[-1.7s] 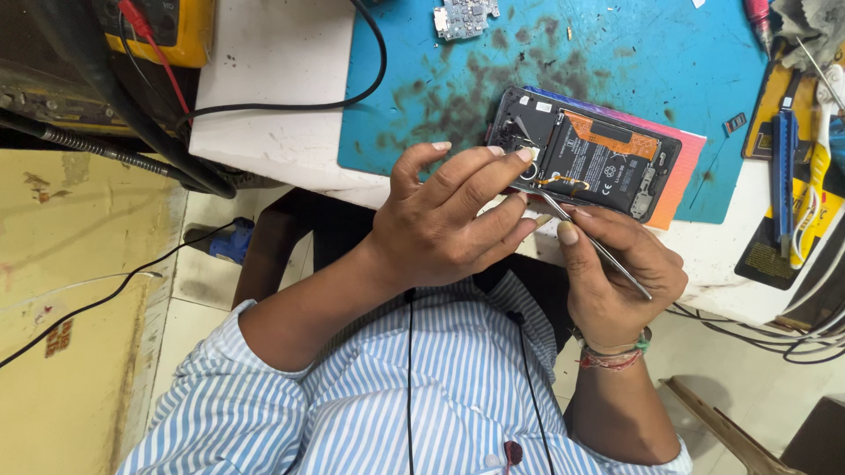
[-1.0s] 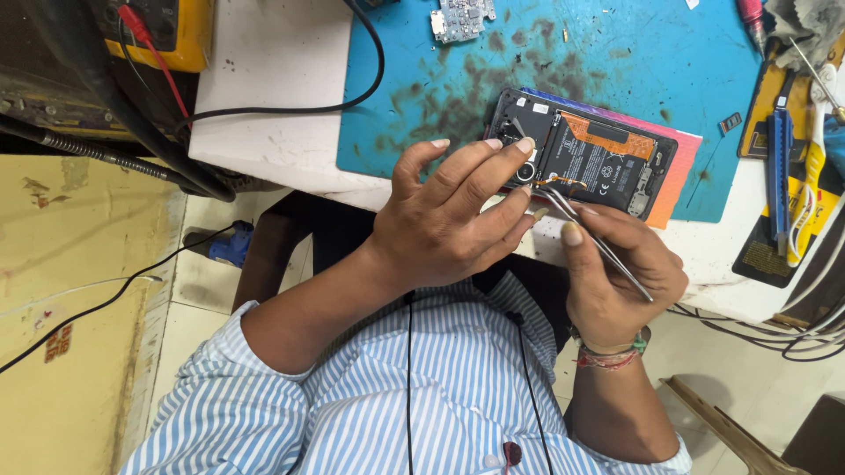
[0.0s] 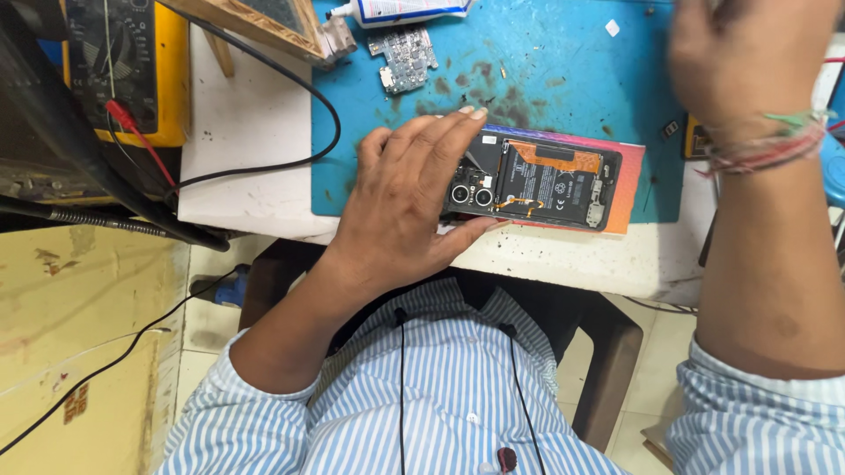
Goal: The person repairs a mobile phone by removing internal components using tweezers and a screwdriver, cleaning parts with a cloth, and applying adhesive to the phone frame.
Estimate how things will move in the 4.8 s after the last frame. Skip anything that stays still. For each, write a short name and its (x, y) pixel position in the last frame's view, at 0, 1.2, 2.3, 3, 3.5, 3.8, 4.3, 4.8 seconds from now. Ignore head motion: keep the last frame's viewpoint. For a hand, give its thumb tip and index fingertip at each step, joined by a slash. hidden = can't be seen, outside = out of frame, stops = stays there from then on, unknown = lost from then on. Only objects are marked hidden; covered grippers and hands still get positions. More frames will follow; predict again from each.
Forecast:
red precision screwdriver: hidden (562, 215) (510, 218) (579, 209) (631, 202) (666, 198) (722, 232) (711, 250)
white and blue glue tube: (407, 9) (407, 9) (407, 9) (407, 9) (407, 9) (407, 9) outside (382, 30)
opened black smartphone: (531, 178) (531, 175) (529, 174) (524, 171) (514, 172) (530, 173) stops
left hand: (496, 228)/(474, 114) (491, 234)/(467, 120) (488, 228)/(468, 120) (492, 225)/(460, 113) (482, 235)/(457, 121) (328, 111)/(247, 31) (379, 27)/outside unknown
right hand: (696, 3)/outside (539, 218)/(610, 203) (523, 243)/(544, 224) (509, 232)/(541, 220) (497, 222)/(543, 218) (647, 211)/(676, 191) (744, 238)/(724, 226) (744, 249)/(720, 240)

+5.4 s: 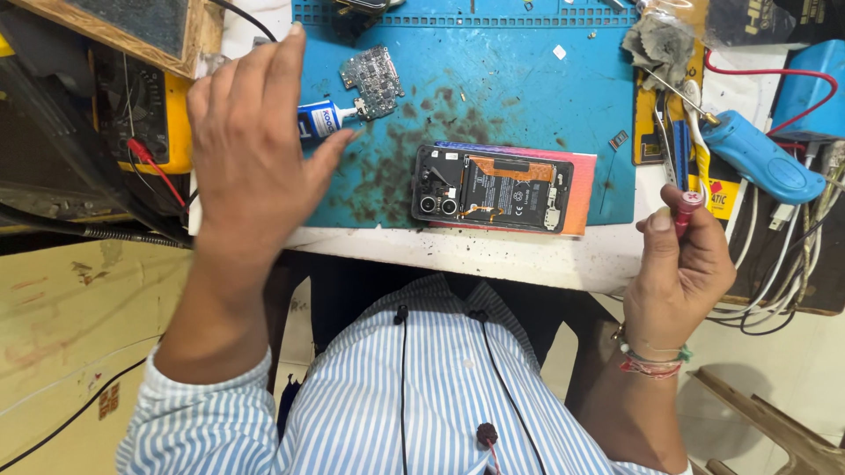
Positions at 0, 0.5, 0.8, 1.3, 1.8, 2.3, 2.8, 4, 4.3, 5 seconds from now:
red precision screwdriver: (683, 218) (651, 248) (519, 210) (471, 199) (455, 214) (459, 212) (473, 212) (485, 216) (518, 212) (545, 215)
white and blue glue tube: (312, 123) (308, 175) stops
opened black smartphone: (492, 189) (492, 193) (495, 187) (497, 183) (513, 186) (509, 186) (505, 184) (509, 190) stops
left hand: (348, 135)/(300, 53) (520, 311)/(533, 216) (508, 300)/(525, 226) (500, 275)/(509, 230) (509, 277)/(529, 239) (510, 276)/(527, 237) (511, 275)/(524, 227) (467, 241)/(421, 119) (469, 243)/(425, 119) (472, 242)/(440, 126)
right hand: (660, 214)/(669, 196) (668, 218)/(633, 217) (499, 206)/(503, 185) (451, 194)/(449, 168) (449, 201)/(448, 176) (453, 204)/(453, 178) (462, 200)/(463, 175) (461, 205)/(471, 189) (503, 199)/(512, 189) (526, 194)/(532, 184)

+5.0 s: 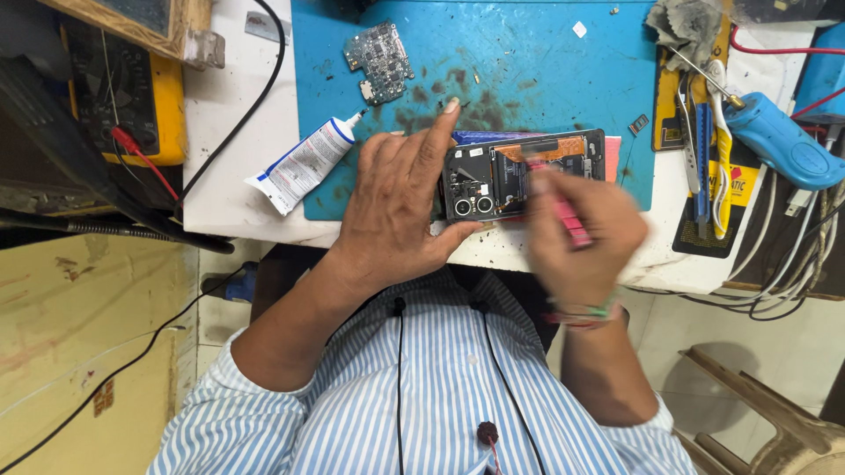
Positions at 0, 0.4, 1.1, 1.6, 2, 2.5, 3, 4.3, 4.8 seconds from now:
red precision screwdriver: (560, 205) (639, 261) (614, 207) (585, 212) (516, 222) (510, 223) (511, 204) (579, 89) (579, 89)
blue electric glue remover tool: (782, 140) (782, 140) (782, 140) (782, 140) (782, 140) (782, 140) (782, 140) (647, 255) (597, 254)
left hand: (480, 233)/(448, 108) (476, 234)/(464, 137) (477, 230)/(464, 136) (478, 226)/(460, 133) (470, 226)/(455, 134) (475, 226)/(455, 136) (490, 234)/(423, 102) (477, 226)/(447, 120) (473, 222)/(450, 123)
right hand: (539, 181)/(546, 171) (619, 220)/(629, 218) (601, 197)/(599, 204) (550, 206)/(548, 208) (487, 223)/(486, 214) (490, 225)/(489, 212) (476, 199)/(475, 183) (657, 266)/(633, 235) (570, 275)/(596, 222)

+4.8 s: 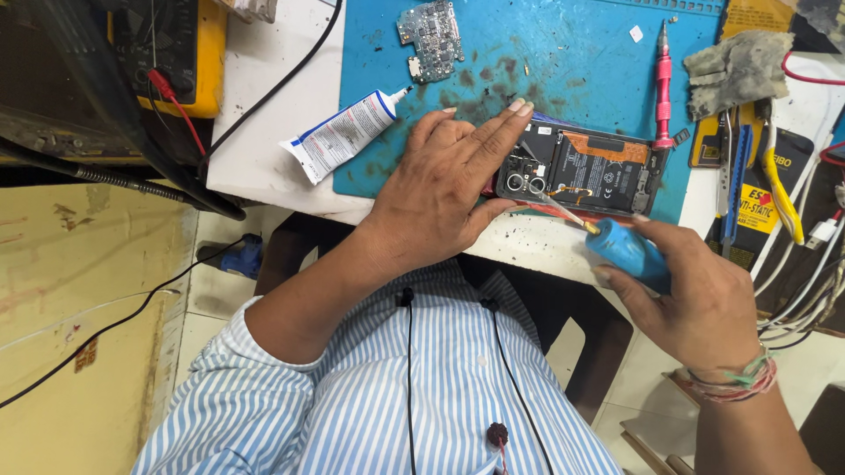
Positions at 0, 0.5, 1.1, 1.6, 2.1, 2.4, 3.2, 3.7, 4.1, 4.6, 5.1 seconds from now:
blue electric glue remover tool: (636, 259) (623, 254) (621, 252) (624, 246) (628, 249) (635, 245) (638, 243) (639, 237) (635, 237) (634, 234) (641, 239)
right hand: (603, 276)/(640, 226) (601, 263)/(625, 228) (600, 259)/(620, 225) (603, 256)/(621, 223) (606, 258)/(623, 226) (613, 257)/(630, 225) (619, 258)/(634, 221) (623, 256)/(634, 215) (624, 257)/(631, 213) (623, 255)/(632, 214) (629, 258)/(641, 217)

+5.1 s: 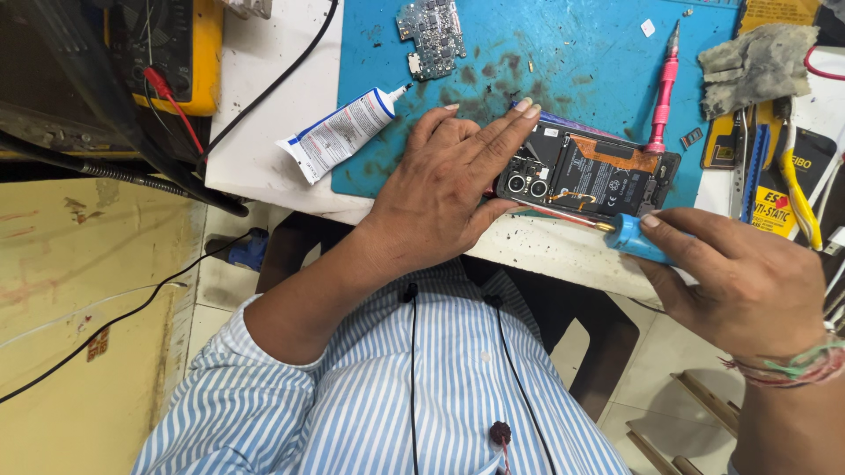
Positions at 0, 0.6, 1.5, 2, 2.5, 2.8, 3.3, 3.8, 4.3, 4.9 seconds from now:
blue electric glue remover tool: (651, 241) (658, 244) (640, 243) (644, 240) (652, 243) (660, 226) (640, 213) (637, 214) (753, 253) (643, 206)
left hand: (513, 213)/(526, 107) (519, 213)/(526, 107) (522, 212)/(527, 105) (519, 212)/(522, 100) (521, 213)/(512, 90) (519, 218)/(509, 87) (521, 220)/(503, 81) (520, 221)/(497, 75) (519, 219)/(507, 77) (518, 219)/(506, 79)
right hand: (638, 260)/(651, 218) (647, 262)/(657, 225) (626, 259)/(637, 224) (640, 261)/(641, 220) (641, 256)/(655, 210) (632, 234)/(671, 195) (615, 220)/(649, 183) (616, 222)/(643, 184) (727, 255)/(767, 237) (635, 222)/(656, 179)

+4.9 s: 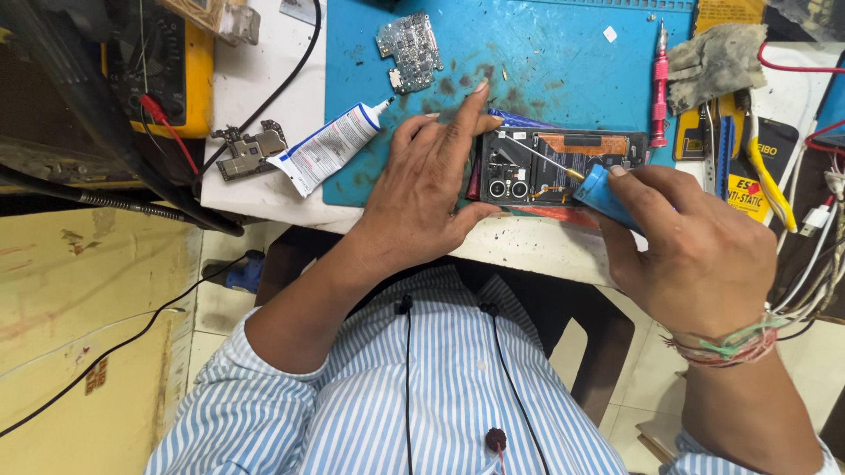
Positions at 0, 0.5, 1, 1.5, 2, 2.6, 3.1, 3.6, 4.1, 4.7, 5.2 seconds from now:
metal tweezers: (709, 153) (709, 153) (709, 153) (709, 153) (709, 153) (709, 153) (709, 153) (709, 153) (709, 153) (709, 153) (747, 146)
blue electric glue remover tool: (615, 199) (663, 209) (657, 214) (618, 205) (606, 204) (584, 194) (586, 193) (587, 202) (584, 201) (795, 157) (813, 150)
opened black smartphone: (564, 168) (566, 164) (559, 168) (521, 180) (526, 173) (522, 169) (522, 172) (524, 171) (525, 170) (533, 174) (525, 174)
left hand: (502, 221)/(477, 89) (502, 220)/(481, 89) (502, 221)/(509, 87) (473, 221)/(461, 89) (477, 225)/(437, 75) (471, 228)/(426, 66) (470, 225)/(433, 68) (472, 226)/(434, 68) (473, 226)/(439, 67) (478, 224)/(451, 73) (480, 225)/(449, 71)
right hand: (610, 215)/(624, 173) (650, 223)/(674, 187) (641, 227)/(662, 184) (605, 215)/(618, 175) (586, 219)/(607, 173) (559, 216)/(585, 168) (578, 207)/(586, 162) (568, 216)/(581, 170) (558, 222)/(580, 172) (756, 165)/(811, 146) (744, 189)/(758, 180)

